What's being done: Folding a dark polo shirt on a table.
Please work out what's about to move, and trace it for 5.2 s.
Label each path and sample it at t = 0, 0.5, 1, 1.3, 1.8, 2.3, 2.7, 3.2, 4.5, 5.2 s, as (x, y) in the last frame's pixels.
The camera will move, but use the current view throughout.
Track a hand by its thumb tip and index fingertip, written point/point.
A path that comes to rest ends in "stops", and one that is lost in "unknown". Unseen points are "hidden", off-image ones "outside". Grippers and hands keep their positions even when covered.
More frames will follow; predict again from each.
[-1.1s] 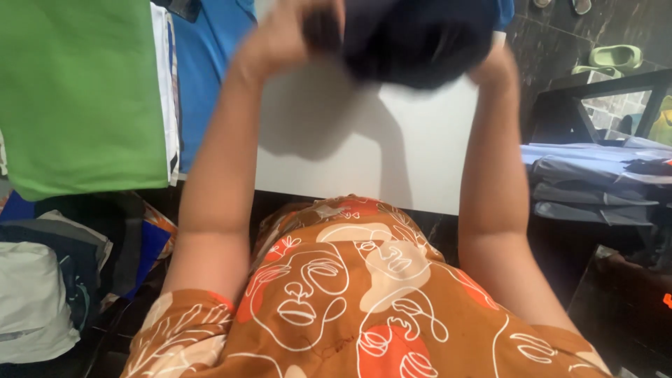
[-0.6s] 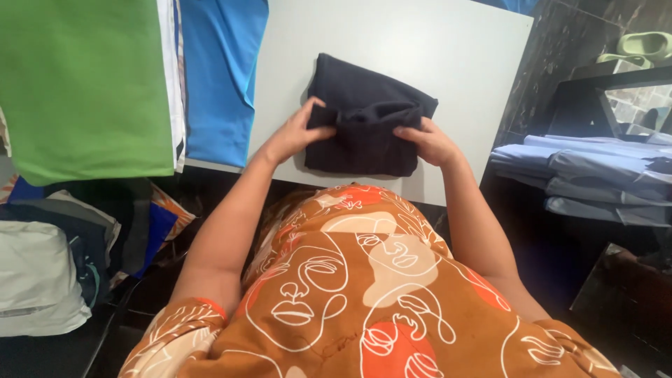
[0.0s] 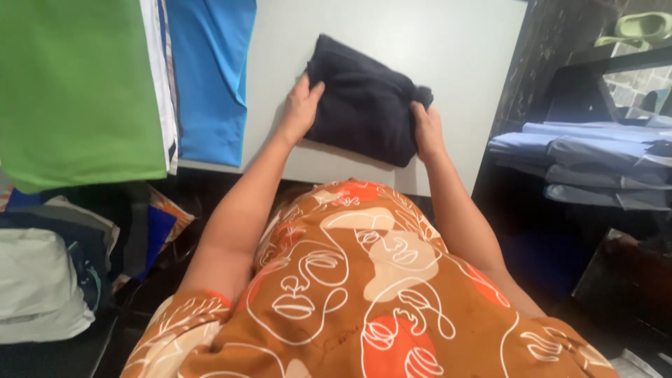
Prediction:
dark navy polo shirt: (364, 102) (368, 102) (364, 106) (366, 109) (366, 108) (363, 106) (405, 92) (374, 99) (363, 110) (353, 112)
left hand: (326, 89)/(321, 74) (376, 132)/(381, 104) (327, 98)/(304, 74) (326, 89)/(313, 88) (342, 76)/(334, 54) (378, 127)/(355, 84) (340, 90)/(365, 90) (337, 91)/(311, 64) (310, 78)/(307, 76) (367, 148)/(378, 119)
right hand: (415, 106)/(408, 113) (382, 127)/(381, 100) (374, 122)/(389, 85) (377, 121)/(392, 85) (370, 117)/(387, 82) (396, 132)/(397, 116) (347, 124)/(360, 84) (414, 85)/(453, 52) (408, 72)/(415, 66) (390, 83)/(405, 62)

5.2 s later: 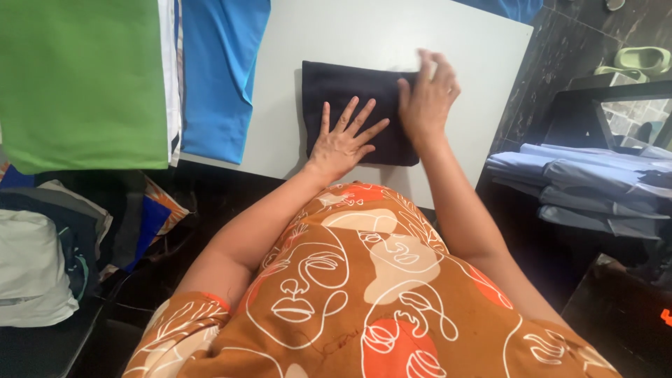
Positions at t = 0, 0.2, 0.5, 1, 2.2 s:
dark navy polo shirt: (362, 112) (364, 114) (369, 120) (374, 121) (135, 39)
left hand: (374, 149)/(387, 121) (373, 148)/(375, 114) (348, 127)/(327, 90) (352, 128)/(330, 109) (80, 108)/(118, 83)
right hand: (402, 86)/(417, 67) (369, 112)/(380, 82) (391, 105)/(402, 82) (410, 116)/(434, 104) outside

